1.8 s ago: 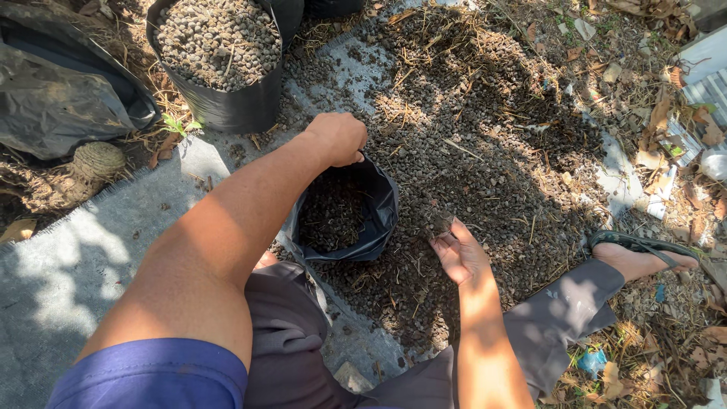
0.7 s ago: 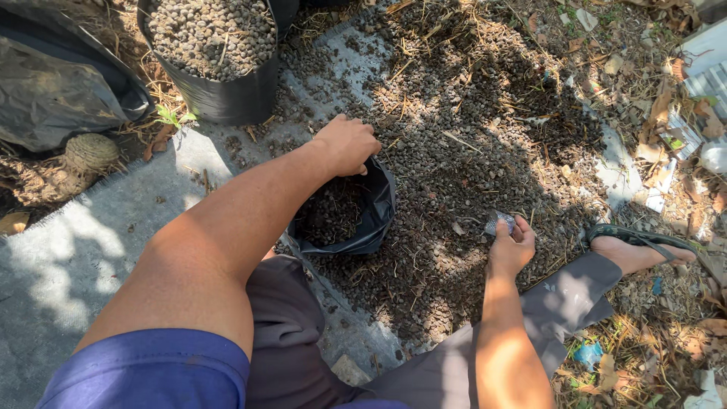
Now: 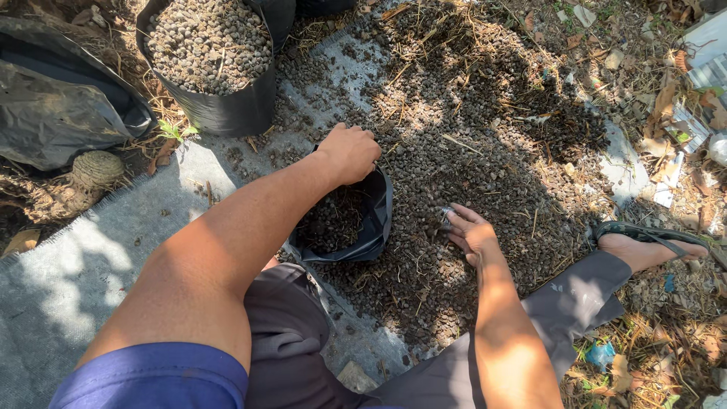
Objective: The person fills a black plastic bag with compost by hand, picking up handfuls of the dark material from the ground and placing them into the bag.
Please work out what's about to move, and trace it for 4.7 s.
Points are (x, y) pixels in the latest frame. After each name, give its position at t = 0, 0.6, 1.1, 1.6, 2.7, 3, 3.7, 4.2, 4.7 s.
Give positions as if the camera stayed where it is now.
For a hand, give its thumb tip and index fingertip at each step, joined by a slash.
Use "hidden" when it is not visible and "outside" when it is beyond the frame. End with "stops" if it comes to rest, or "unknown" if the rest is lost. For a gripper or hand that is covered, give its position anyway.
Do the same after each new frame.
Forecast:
black plastic planting bag: (343, 211) (349, 217) (337, 210) (345, 209) (338, 208) (323, 217) (348, 204) (334, 194) (338, 216)
small clear plastic cup: (448, 217) (448, 230) (382, 195) (411, 168) (367, 294) (374, 284) (400, 250) (410, 241) (514, 197)
left hand: (369, 169)/(367, 165) (362, 183)/(369, 152) (314, 181)/(329, 126) (317, 177)/(322, 155) (333, 255)/(355, 215) (319, 258)/(331, 241) (345, 202)/(359, 167) (336, 259)/(326, 256) (375, 175)/(358, 180)
right hand: (452, 214)/(454, 206) (464, 226)/(455, 215) (389, 197)/(398, 179) (403, 182)/(424, 161) (369, 311)/(350, 259) (376, 295)/(372, 283) (394, 257)/(394, 249) (409, 241)/(407, 223) (510, 199)/(529, 188)

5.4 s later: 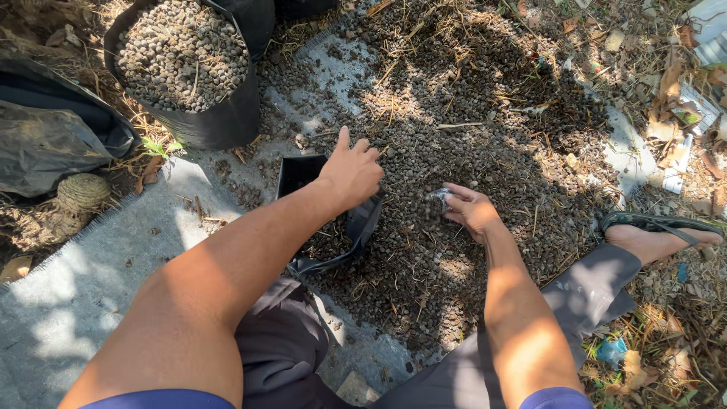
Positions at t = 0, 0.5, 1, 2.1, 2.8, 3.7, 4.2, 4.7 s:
small clear plastic cup: (442, 201) (446, 211) (368, 207) (502, 197) (470, 191) (442, 216) (366, 205) (419, 195)
left hand: (370, 182)/(366, 180) (360, 146)/(355, 101) (304, 196)/(287, 177) (317, 183)/(327, 145) (333, 201)/(320, 197) (335, 188)/(355, 175) (329, 181)/(329, 182) (329, 179)/(329, 176)
right hand: (449, 197)/(447, 185) (456, 209)/(444, 199) (386, 206)/(383, 186) (502, 194)/(516, 192) (473, 187)/(479, 179) (455, 213)/(444, 204) (380, 209)/(381, 191) (423, 208)/(435, 184)

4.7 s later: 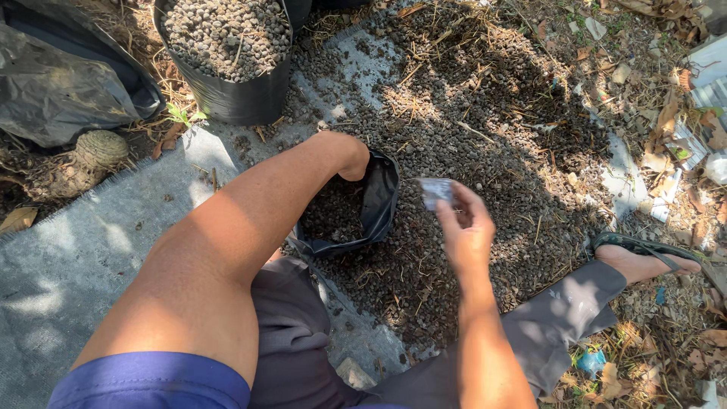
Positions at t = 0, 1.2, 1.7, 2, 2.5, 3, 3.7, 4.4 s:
black plastic planting bag: (346, 206) (333, 203) (327, 202) (334, 203) (338, 199) stops
small clear plastic cup: (437, 193) (435, 217) (437, 223) (444, 223) (434, 206) (367, 172) (504, 212) (451, 204)
left hand: (349, 169)/(347, 167) (337, 217)/(349, 200) (327, 220)/(334, 212) (348, 220)/(350, 207) (384, 93)/(391, 51) (342, 163)/(338, 139) (369, 142)/(374, 122) (351, 143)/(348, 131)
right hand: (440, 206)/(453, 185) (441, 216)/(439, 212) (448, 222)/(441, 216) (463, 225)/(455, 217) (457, 208)/(448, 196) (362, 190)/(373, 167) (510, 210)/(519, 210) (458, 201)/(456, 196)

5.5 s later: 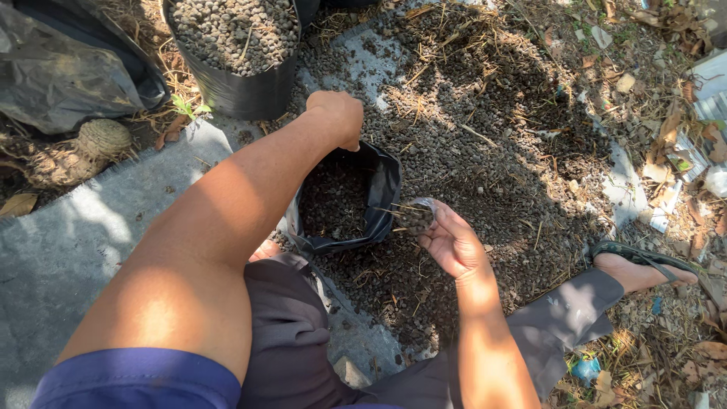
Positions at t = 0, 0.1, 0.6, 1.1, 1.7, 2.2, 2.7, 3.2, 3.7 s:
small clear plastic cup: (418, 215) (398, 208) (329, 241) (368, 216) (460, 209) (486, 214) (475, 212) (445, 214) (436, 214)
left hand: (354, 146)/(344, 123) (349, 153)/(337, 127) (332, 154)/(328, 131) (324, 153)/(327, 137) (332, 173)/(337, 146) (347, 158)/(343, 161) (341, 225)/(375, 206) (340, 201)/(342, 201) (343, 201)/(345, 199)
right hand: (443, 212)/(427, 201) (421, 203)/(411, 192) (320, 251)/(322, 233) (360, 225)/(369, 205) (466, 211)/(476, 204) (486, 211)/(496, 208) (472, 213)/(483, 208) (450, 211)/(448, 205) (451, 211)/(440, 201)

